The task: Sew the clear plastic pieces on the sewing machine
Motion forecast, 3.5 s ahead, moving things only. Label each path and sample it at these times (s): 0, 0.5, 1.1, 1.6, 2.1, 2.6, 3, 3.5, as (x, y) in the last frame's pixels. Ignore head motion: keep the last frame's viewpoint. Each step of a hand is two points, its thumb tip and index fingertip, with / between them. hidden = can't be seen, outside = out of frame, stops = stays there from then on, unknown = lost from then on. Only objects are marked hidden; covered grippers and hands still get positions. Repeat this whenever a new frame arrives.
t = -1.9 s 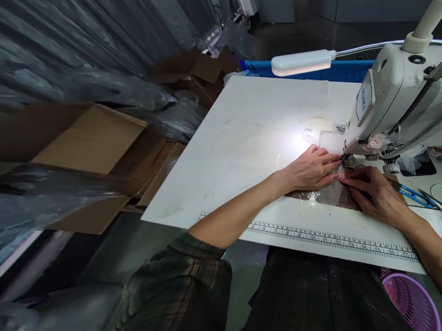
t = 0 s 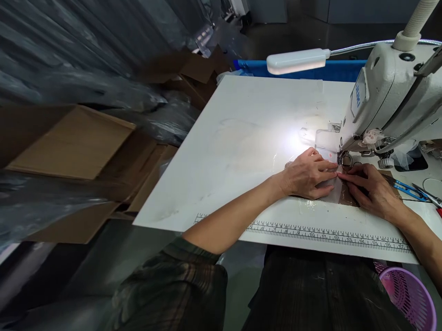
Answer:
clear plastic piece: (329, 178) (330, 172) (330, 167) (329, 166) (329, 166) (330, 161) stops
left hand: (332, 185)/(334, 178) (333, 176)/(336, 167) (328, 184)/(332, 184) (333, 176)/(331, 181) (334, 182)/(336, 179) (333, 175)/(332, 178) (334, 180)/(331, 183) (329, 184)/(332, 184)
right hand: (349, 184)/(335, 177) (349, 184)/(335, 176) (360, 173)/(349, 168) (342, 189)/(338, 178) (340, 181)/(336, 183) (354, 162)/(352, 168) (353, 176)/(341, 172) (347, 178)/(337, 169)

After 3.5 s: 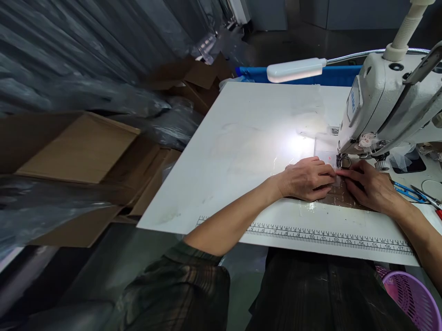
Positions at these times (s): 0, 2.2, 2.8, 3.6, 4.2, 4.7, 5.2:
clear plastic piece: (327, 164) (325, 149) hidden hidden hidden hidden hidden
clear plastic piece: hidden hidden hidden (305, 128) (303, 130) (285, 134) (259, 156)
left hand: (328, 186)/(331, 186) (327, 165)/(332, 146) (321, 99)/(316, 113) (308, 115)/(309, 118) (308, 122)/(310, 121) (287, 129)/(285, 125) (262, 155)/(253, 161)
right hand: (346, 180)/(337, 171) (358, 170)/(355, 165) (359, 171)/(357, 170) (357, 171)/(348, 163) (355, 171)/(347, 164) (354, 173)/(347, 165) (358, 171)/(352, 167)

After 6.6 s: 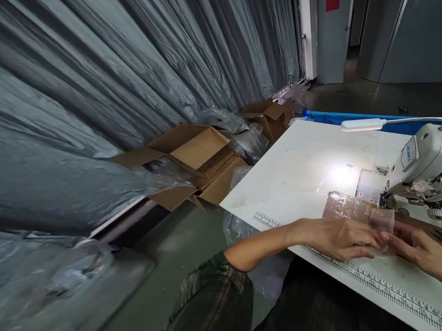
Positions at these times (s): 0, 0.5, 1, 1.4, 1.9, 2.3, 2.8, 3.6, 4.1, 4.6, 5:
clear plastic piece: (365, 221) (397, 229) (395, 227) (368, 231) (358, 214) (358, 213) (357, 213) (359, 215) (359, 216) (363, 216) (365, 215)
left hand: (371, 253)/(378, 257) (359, 213)/(369, 222) (370, 243)/(375, 230) (369, 210)/(360, 189) (348, 193)/(345, 179) (348, 204)/(346, 184) (348, 199)/(345, 182) (352, 202)/(345, 183) (351, 201)/(346, 184) (374, 210)/(368, 205) (378, 206)/(372, 200)

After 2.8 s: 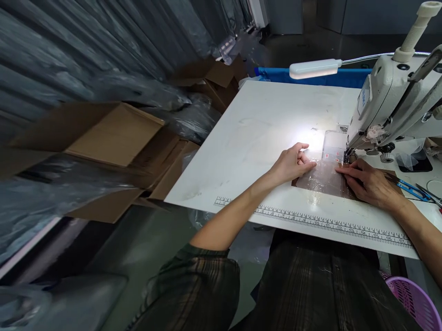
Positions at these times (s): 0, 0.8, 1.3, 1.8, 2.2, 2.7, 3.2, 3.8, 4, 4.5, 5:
clear plastic piece: (324, 176) (326, 176) (326, 177) (330, 177) (331, 176) stops
left hand: (314, 164)/(310, 148) (318, 166)/(311, 149) (317, 165)/(311, 149) (339, 169)/(334, 166) (341, 165)/(338, 160) (340, 165)/(343, 158) (339, 166)/(343, 157) (336, 165)/(342, 159) (336, 165)/(341, 159) (339, 167)/(342, 158) (340, 167)/(343, 158)
right hand: (346, 176)/(334, 170) (353, 175)/(339, 171) (353, 187)/(338, 187) (353, 187)/(338, 185) (351, 182)/(338, 177) stops

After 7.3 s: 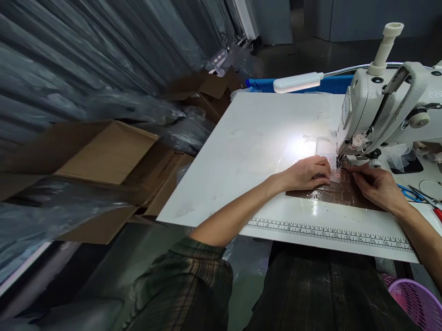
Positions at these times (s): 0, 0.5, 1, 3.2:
clear plastic piece: (328, 164) (328, 166) (328, 166) (324, 149)
left hand: (329, 182)/(328, 182) (330, 180)/(327, 185) (330, 187)/(329, 188) (328, 168)/(334, 147)
right hand: (353, 175)/(344, 170) (352, 176)/(342, 172) (345, 184)/(335, 178) (354, 173)/(351, 169)

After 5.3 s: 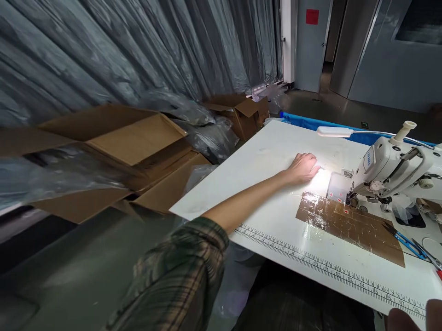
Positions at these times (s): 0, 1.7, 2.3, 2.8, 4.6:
clear plastic piece: (314, 173) (282, 182) (206, 146) (281, 207) (340, 212)
left hand: (317, 167)/(315, 168) (282, 175)/(280, 179) (187, 135)/(195, 141) (268, 192)/(261, 203) (337, 189)/(329, 190)

